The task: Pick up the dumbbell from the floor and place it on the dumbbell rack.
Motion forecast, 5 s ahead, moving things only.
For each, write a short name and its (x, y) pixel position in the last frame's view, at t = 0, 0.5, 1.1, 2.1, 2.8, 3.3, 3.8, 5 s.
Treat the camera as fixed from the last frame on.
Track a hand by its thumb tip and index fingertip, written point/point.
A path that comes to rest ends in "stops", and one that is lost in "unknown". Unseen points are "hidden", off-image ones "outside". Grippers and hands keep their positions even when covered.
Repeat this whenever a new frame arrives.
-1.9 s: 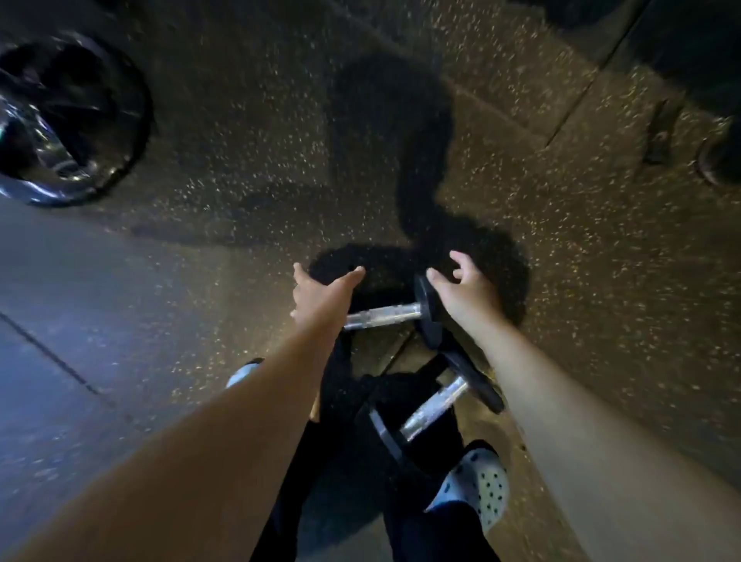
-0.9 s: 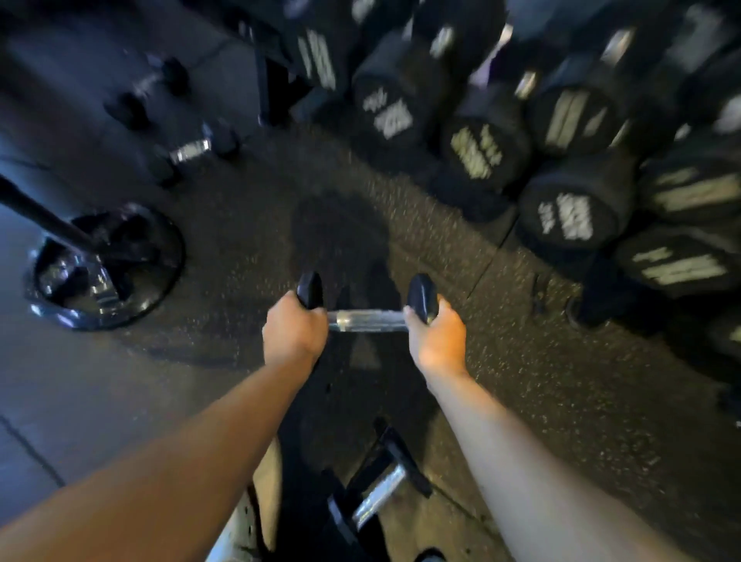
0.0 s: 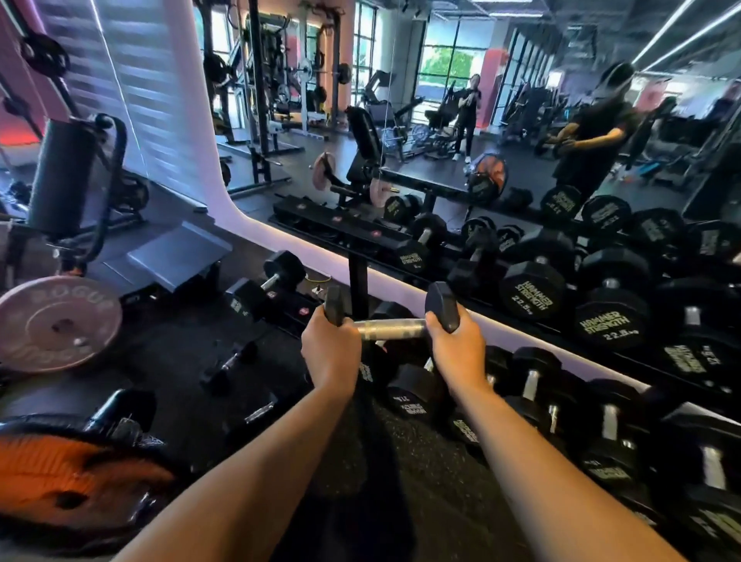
small black dumbbell with chrome handle: (390, 329) (363, 215) (333, 169) (303, 175) (298, 188) (301, 178) (310, 170) hidden
left hand: (342, 316)/(347, 318) (334, 225)/(338, 223) (313, 177)/(315, 176) (292, 188)/(284, 190) (287, 198)/(279, 203) (293, 187)/(275, 195) (355, 165)/(344, 165) (598, 356)/(633, 366)
right hand: (428, 310)/(431, 301) (386, 217)/(388, 214) (351, 174)/(353, 173) (313, 176)/(312, 174) (306, 187)/(306, 186) (310, 177)/(313, 177) (381, 161)/(381, 165) (601, 402)/(632, 439)

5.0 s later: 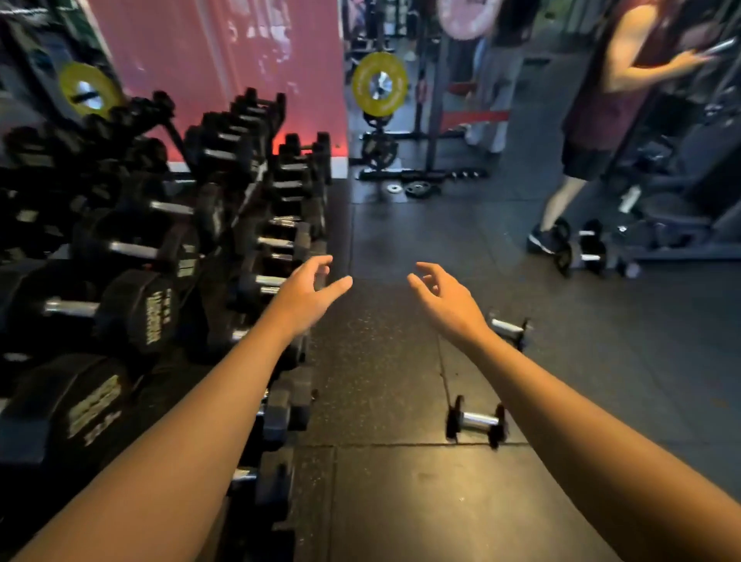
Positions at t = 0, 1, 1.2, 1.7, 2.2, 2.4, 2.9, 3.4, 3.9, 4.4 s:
small black dumbbell with chrome handle: (476, 422) (476, 422) (476, 422) (477, 417) (483, 391) (492, 358) (512, 259) (457, 222) (197, 284) outside
left hand: (353, 278)/(337, 261) (478, 364)/(452, 345) (469, 386)/(443, 370) (461, 404)/(454, 401) (466, 376)/(465, 375) (474, 343)/(471, 338) (488, 244)/(478, 236) (421, 217)/(412, 217) (138, 302)/(123, 304) outside
right hand: (415, 277)/(420, 267) (514, 372)/(522, 374) (501, 391)/(510, 392) (494, 408)/(501, 410) (504, 382)/(509, 382) (515, 350)/(521, 350) (545, 255)/(553, 249) (481, 212)/(485, 200) (231, 255)/(232, 235) outside

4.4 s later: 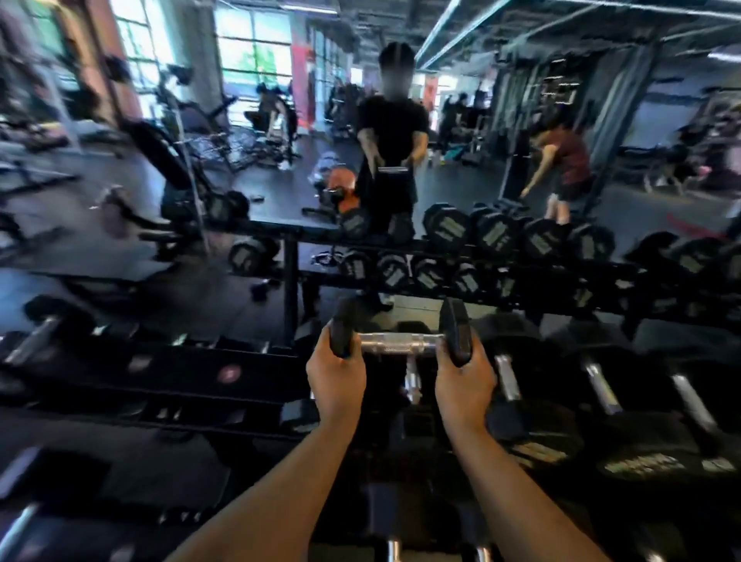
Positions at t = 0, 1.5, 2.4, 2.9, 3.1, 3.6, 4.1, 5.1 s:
small black dumbbell with chrome handle: (399, 344) (112, 345) (119, 349) (128, 348) stops
left hand: (340, 330)/(335, 322) (82, 359)/(61, 378) (101, 351)/(66, 376) (220, 299)/(206, 283) (315, 302)/(312, 282) outside/(727, 507) unknown
right hand: (428, 331)/(443, 319) (125, 316)/(127, 307) (130, 320)/(136, 313) (263, 283)/(261, 270) (351, 302)/(354, 285) outside unknown

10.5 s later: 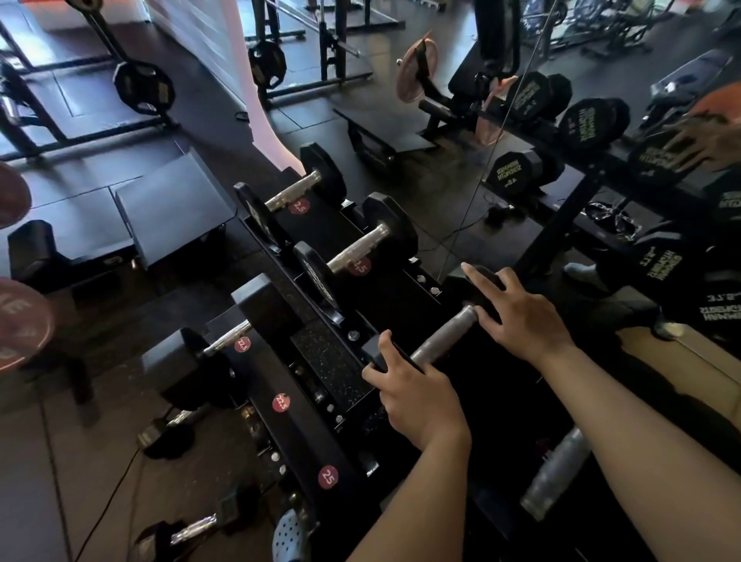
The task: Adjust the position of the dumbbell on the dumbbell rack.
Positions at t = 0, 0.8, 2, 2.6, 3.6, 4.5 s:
left hand: (424, 363)/(388, 332) (427, 359)/(392, 330) (412, 310)/(350, 301) (293, 209)/(239, 221) (256, 194)/(246, 180) (254, 192)/(237, 182)
right hand: (476, 311)/(469, 264) (476, 309)/(471, 265) (447, 278)/(458, 234) (349, 200)/(359, 160) (307, 159)/(315, 157) (309, 175)/(326, 148)

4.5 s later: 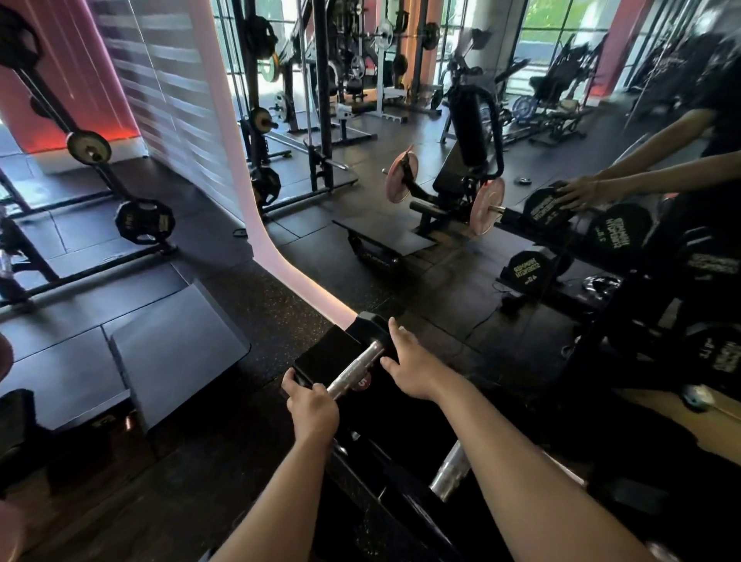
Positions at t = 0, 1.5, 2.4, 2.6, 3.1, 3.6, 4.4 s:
small black dumbbell with chrome handle: (454, 467) (456, 458) (454, 467) (459, 467) (476, 473) stops
left hand: (316, 384)/(290, 368) (429, 493)/(416, 473) (427, 465)/(410, 460) (441, 468)/(393, 448) (575, 546)/(450, 506) outside outside
right hand: (383, 356)/(395, 317) (496, 413)/(482, 380) (477, 420)/(489, 387) (488, 421)/(495, 379) (604, 476)/(605, 412) (651, 534)/(632, 484) (647, 540)/(624, 488)

